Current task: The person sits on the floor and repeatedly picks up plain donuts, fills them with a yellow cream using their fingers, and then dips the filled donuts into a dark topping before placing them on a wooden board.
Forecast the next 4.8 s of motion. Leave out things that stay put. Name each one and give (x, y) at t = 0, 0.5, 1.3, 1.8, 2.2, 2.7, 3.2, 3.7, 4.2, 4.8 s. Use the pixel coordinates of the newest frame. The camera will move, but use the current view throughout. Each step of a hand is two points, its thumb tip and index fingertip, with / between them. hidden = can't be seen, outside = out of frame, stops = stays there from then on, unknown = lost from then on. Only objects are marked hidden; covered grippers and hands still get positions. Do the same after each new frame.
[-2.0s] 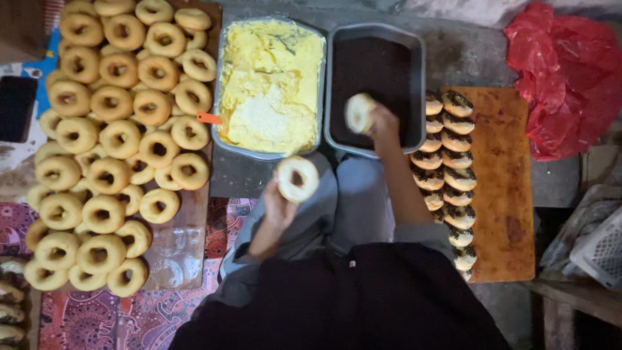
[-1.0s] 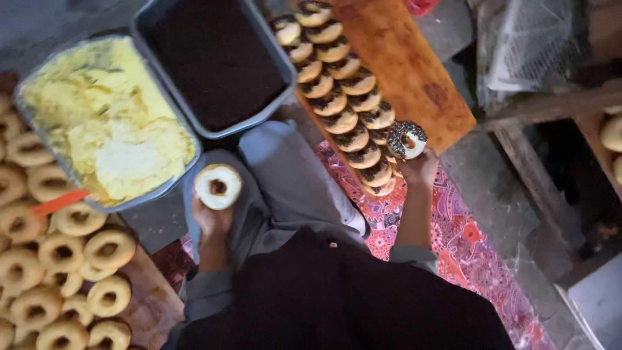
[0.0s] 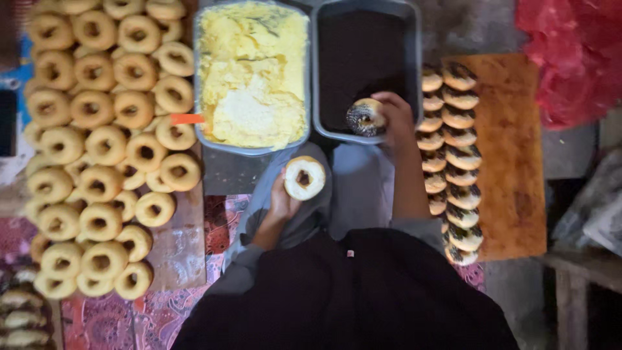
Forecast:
ring donut: (366, 118) (521, 233) (493, 243) stops
ring donut: (304, 178) (318, 168) (330, 176) (375, 97) (357, 99) (522, 206) (512, 218) (470, 228) stops
golden ring donut: (180, 172) (180, 172) (180, 172) (180, 172) (180, 172) (180, 172) (180, 172) (180, 172) (180, 172) (210, 148)
pale ring donut: (155, 209) (155, 209) (155, 209) (155, 209) (155, 209) (155, 209) (155, 209) (155, 209) (162, 186) (215, 162)
left hand: (282, 170)/(299, 164) (291, 159)/(311, 153) (304, 166)/(324, 162) (294, 158)/(314, 155) (296, 160)/(315, 157) (302, 149)/(324, 148) (301, 150)/(324, 147) (207, 172)/(211, 166) (169, 184)/(151, 205) (209, 164)/(189, 163)
right hand: (380, 109)/(375, 97) (535, 250)/(543, 248) (519, 215)/(543, 223) (380, 90)/(376, 88) (363, 104)/(361, 99) (537, 219)/(537, 208) (531, 223)/(533, 221) (465, 181)/(465, 175) (341, 139)/(335, 132) (348, 169)/(345, 161)

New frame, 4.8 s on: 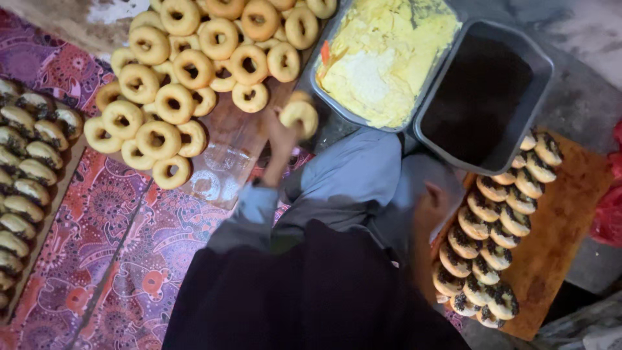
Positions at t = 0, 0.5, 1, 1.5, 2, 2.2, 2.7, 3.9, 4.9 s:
golden ring donut: (301, 103) (394, 144) (380, 68) (319, 117) (340, 97) (395, 79) (366, 90) (384, 147) (405, 143)
pale ring donut: (298, 119) (336, 150) (333, 148) (310, 128) (323, 121) (327, 120) (327, 124) (346, 133) (361, 142)
left hand: (297, 118)/(281, 108) (336, 145)/(344, 142) (309, 134)/(333, 137) (295, 110)/(320, 110) (304, 116)/(320, 110) (305, 121)/(324, 111) (306, 115)/(326, 109) (326, 129)/(355, 120) (343, 140)/(371, 132)
right hand: (426, 191)/(428, 183) (402, 160)/(410, 142) (369, 87)/(369, 69) (329, 133)/(324, 121) (342, 119)/(337, 103) (379, 86)/(382, 68) (356, 105)/(357, 83) (373, 174)/(377, 156) (392, 168)/(404, 151)

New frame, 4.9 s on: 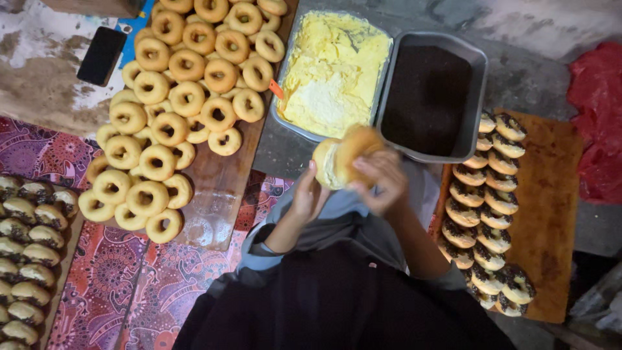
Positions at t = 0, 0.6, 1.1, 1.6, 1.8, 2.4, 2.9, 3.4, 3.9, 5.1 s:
golden ring donut: (360, 154) (366, 147) (403, 113) (439, 142) (486, 198) (510, 283) stops
pale ring donut: (329, 163) (336, 168) (349, 174) (346, 172) (344, 170) (340, 169) (382, 221) (406, 126) (453, 175) (507, 253)
left hand: (310, 162)/(334, 152) (312, 154)/(335, 147) (332, 158)/(351, 155) (330, 157)/(349, 154) (337, 163)/(351, 157) (338, 156)/(355, 154) (389, 195)/(393, 197) (350, 170)/(362, 171) (348, 170)/(363, 171) (296, 172)/(296, 179)
right hand: (354, 177)/(359, 160) (358, 171)/(368, 140) (404, 117)/(407, 107) (462, 146)/(450, 133) (511, 211)/(505, 194) (547, 288)/(545, 292) (418, 215)/(401, 207) (412, 126)/(414, 118) (475, 186)/(471, 173) (457, 213)/(457, 205)

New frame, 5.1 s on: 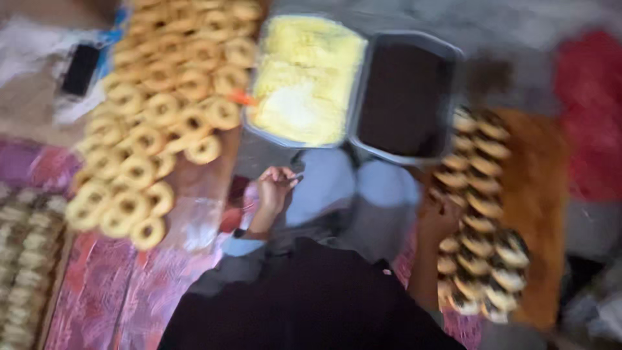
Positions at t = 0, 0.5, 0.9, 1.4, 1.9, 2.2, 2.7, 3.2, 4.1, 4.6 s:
golden ring donut: (223, 113) (223, 113) (228, 112) (289, 173) (278, 114) (295, 106) (290, 107) (300, 101) (284, 146) (321, 135)
ring donut: (192, 123) (194, 120) (223, 109) (274, 176) (263, 168) (262, 170) (273, 148) (269, 144) (278, 140) (304, 149)
left hand: (275, 172)/(275, 179) (193, 128)/(173, 129) (223, 111)/(195, 101) (266, 176)/(268, 166) (241, 165)/(256, 159) (236, 163)/(253, 161) (248, 143)/(264, 134) (246, 139)/(262, 129) (261, 141)/(273, 139) (279, 143)/(302, 135)
right hand: (439, 203)/(438, 196) (366, 160)/(362, 155) (377, 169)/(374, 161) (298, 160)/(297, 153) (276, 132)/(273, 115) (291, 125)/(288, 108) (290, 124)/(280, 108) (294, 116)/(287, 101) (288, 154)/(295, 135) (310, 162)/(318, 132)

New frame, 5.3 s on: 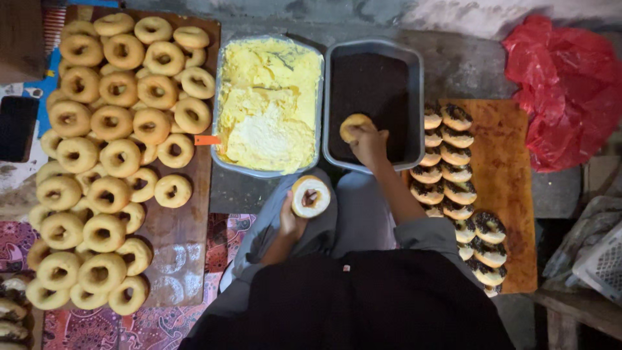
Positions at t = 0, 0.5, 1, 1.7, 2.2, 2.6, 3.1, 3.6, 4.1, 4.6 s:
golden ring donut: (356, 128) (468, 185) (493, 203) (479, 206) stops
ring donut: (310, 196) (296, 200) (301, 198) (375, 132) (361, 139) (494, 189) (494, 189) (470, 181) stops
ring donut: (176, 151) (176, 151) (176, 151) (176, 151) (176, 151) (176, 151) (176, 151) (176, 151) (176, 151) (192, 184)
pale ring donut: (173, 191) (173, 191) (173, 191) (173, 191) (173, 191) (173, 191) (173, 191) (173, 191) (161, 174) (178, 184)
left hand: (287, 193)/(306, 187) (277, 194)/(295, 196) (287, 190)/(307, 189) (306, 188)/(326, 188) (304, 193)/(320, 190) (319, 206)/(312, 212) (323, 205)/(320, 211) (168, 206)/(173, 204) (158, 167)/(143, 178) (180, 182)/(159, 188)
right hand: (354, 138)/(354, 126) (482, 197)/(484, 187) (504, 211)/(510, 207) (381, 132)/(376, 125) (364, 135)/(361, 130) (510, 200)/(511, 192) (515, 185)/(520, 179) (470, 187)/(467, 188) (421, 183)/(424, 178) (342, 182)/(340, 175)

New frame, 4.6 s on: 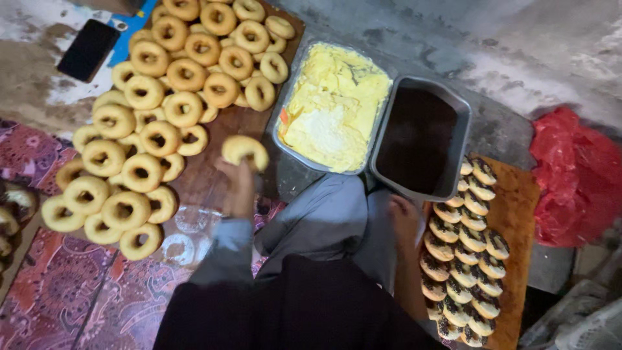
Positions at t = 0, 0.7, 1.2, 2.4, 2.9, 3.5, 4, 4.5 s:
ring donut: (251, 156) (307, 184) (340, 138) (309, 157) (330, 174) (346, 188) (370, 168) (412, 167)
pale ring donut: (241, 151) (288, 197) (291, 176) (295, 173) (299, 175) (326, 181) (321, 185) (334, 209)
left hand: (244, 150)/(223, 148) (285, 187)/(284, 182) (267, 170)/(290, 166) (274, 166)/(293, 158) (277, 169)/(295, 161) (317, 185)/(325, 170) (301, 178)/(318, 173) (318, 197)/(334, 197)
right hand: (391, 201)/(389, 195) (307, 200)/(306, 184) (332, 149)/(332, 135) (304, 175)/(304, 159) (323, 186)/(325, 165) (336, 192)/(344, 174) (372, 185)/(370, 165) (408, 175)/(405, 165)

